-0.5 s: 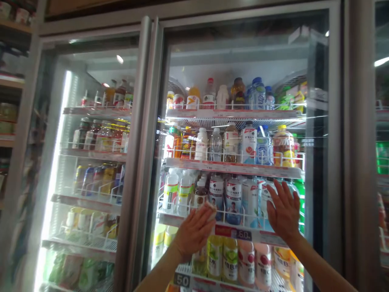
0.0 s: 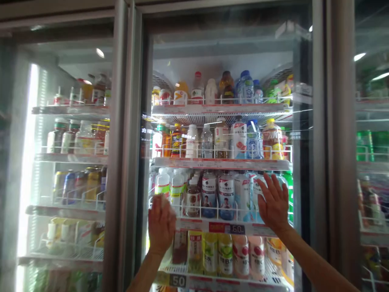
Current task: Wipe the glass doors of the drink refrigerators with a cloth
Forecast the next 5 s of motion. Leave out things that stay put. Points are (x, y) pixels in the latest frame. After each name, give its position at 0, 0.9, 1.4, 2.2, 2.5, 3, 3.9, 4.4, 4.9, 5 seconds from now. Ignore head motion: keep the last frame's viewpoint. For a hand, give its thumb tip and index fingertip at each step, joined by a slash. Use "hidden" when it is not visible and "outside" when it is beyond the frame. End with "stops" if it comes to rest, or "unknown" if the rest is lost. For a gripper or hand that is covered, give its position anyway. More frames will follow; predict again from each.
small pale wiping cloth: (166, 209) (209, 162) (220, 155) (273, 164) (295, 153) (307, 164) (233, 115) (237, 115) (300, 136) (283, 164)
left hand: (176, 219)/(175, 207) (210, 172)/(215, 158) (218, 168)/(226, 155) (272, 175)/(284, 167) (293, 164)/(302, 156) (304, 172)/(318, 165) (214, 137)/(203, 118) (213, 138)/(204, 120) (214, 142)/(205, 123) (215, 156)/(209, 136)

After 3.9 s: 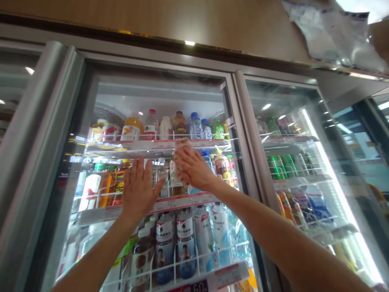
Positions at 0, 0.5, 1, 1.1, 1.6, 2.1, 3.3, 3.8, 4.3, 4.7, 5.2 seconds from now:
small pale wiping cloth: (183, 154) (186, 154) (236, 171) (230, 198) (257, 259) (213, 219) (198, 179) (179, 194) (221, 154) (208, 156) (218, 191)
left hand: (163, 180)/(151, 160) (162, 181)/(152, 162) (164, 184)/(153, 165) (165, 200)/(157, 179) (165, 242)/(158, 217) (149, 233)/(142, 211) (135, 222)/(124, 203) (135, 222)/(123, 203) unknown
right hand: (189, 167)/(181, 156) (188, 164)/(181, 155) (230, 187)/(233, 171) (227, 217)/(229, 200) (246, 272)/(248, 250) (207, 236)/(201, 218) (194, 200)/(191, 182) (183, 205)/(176, 190) (210, 165)/(210, 152) (198, 172)/(195, 158) (218, 208)/(214, 190)

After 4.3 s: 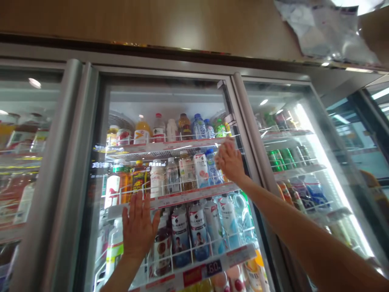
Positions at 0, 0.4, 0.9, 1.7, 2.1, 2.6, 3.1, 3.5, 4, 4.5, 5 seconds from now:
small pale wiping cloth: (224, 150) (214, 152) (225, 182) (208, 257) (219, 266) (263, 262) (226, 236) (206, 239) (231, 210) (214, 214) (224, 207)
right hand: (216, 160)/(215, 148) (205, 166)/(202, 155) (225, 196)/(221, 181) (218, 279)/(205, 263) (228, 289)/(216, 272) (255, 287)/(250, 265) (225, 258)/(221, 238) (217, 249)/(206, 233) (223, 231)/(218, 214) (217, 234)/(210, 217) (220, 225)/(214, 210)

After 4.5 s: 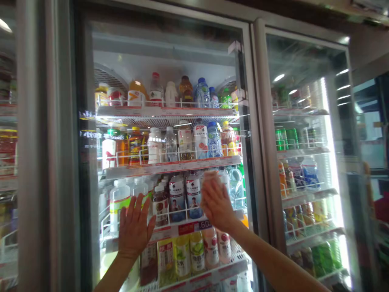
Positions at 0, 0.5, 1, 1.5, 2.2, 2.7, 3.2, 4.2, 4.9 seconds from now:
small pale wiping cloth: (210, 183) (221, 177) (232, 170) (212, 179) (222, 170) (226, 153) (202, 167) (205, 153) (217, 146)
left hand: (153, 215)/(150, 201) (153, 215)/(150, 201) (153, 215)/(150, 201) (153, 215)/(150, 200) (153, 215)/(150, 201) (153, 216)/(150, 200) (145, 198)/(138, 182) (144, 190)/(136, 174) (145, 190)/(137, 173)
right hand: (211, 199)/(206, 185) (215, 193)/(210, 180) (220, 186)/(222, 171) (211, 194)/(205, 181) (216, 184)/(213, 171) (214, 171)/(214, 157) (204, 180)/(196, 170) (207, 166)/(202, 154) (206, 165)/(206, 150)

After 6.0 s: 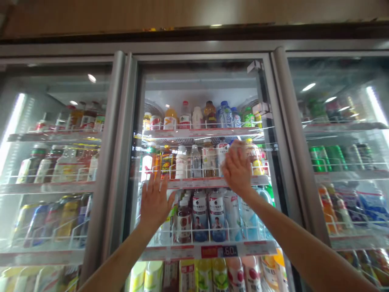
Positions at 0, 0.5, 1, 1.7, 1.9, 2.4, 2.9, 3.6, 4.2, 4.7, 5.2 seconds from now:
small pale wiping cloth: (237, 152) (215, 150) (194, 142) (196, 148) (205, 145) (203, 133) (177, 138) (231, 153) (215, 154) (216, 161) (198, 169)
left hand: (173, 190)/(167, 175) (167, 176)/(160, 162) (167, 176)/(159, 162) (195, 148)/(190, 136) (214, 154)/(211, 141) (210, 141)/(210, 131) (185, 145)/(180, 133) (232, 166)/(237, 155) (214, 166)/(219, 153) (216, 174)/(221, 161) (197, 184)/(202, 170)
right hand: (225, 169)/(225, 155) (216, 167)/(210, 154) (198, 160)/(192, 150) (221, 150)/(216, 138) (249, 145)/(254, 134) (250, 146)/(254, 135) (249, 147)/(255, 136) (250, 148)/(254, 135) (250, 147)/(254, 136) (251, 148)/(254, 136) (233, 168)/(234, 152)

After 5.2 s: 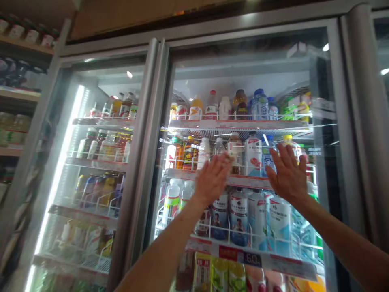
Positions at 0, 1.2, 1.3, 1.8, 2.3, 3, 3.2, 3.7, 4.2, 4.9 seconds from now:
small pale wiping cloth: (224, 162) (188, 173) (232, 184) (282, 205) (258, 208) (192, 191) (209, 201) (224, 220) (223, 224) (168, 168)
left hand: (221, 178)/(228, 164) (196, 185)/(192, 169) (231, 202)/(236, 186) (273, 219)/(288, 205) (246, 221)/(257, 207) (198, 206)/(200, 191) (211, 220)/(214, 204) (220, 233)/(229, 220) (216, 238)/(227, 227) (185, 175)/(176, 162)
right hand: (266, 166)/(270, 147) (268, 167)/(271, 149) (267, 166)/(271, 148) (306, 192)/(311, 173) (308, 193)/(311, 173) (309, 194)/(312, 174) (308, 194)/(312, 174) (295, 195)/(303, 176) (264, 207)/(262, 191) (263, 208)/(261, 191)

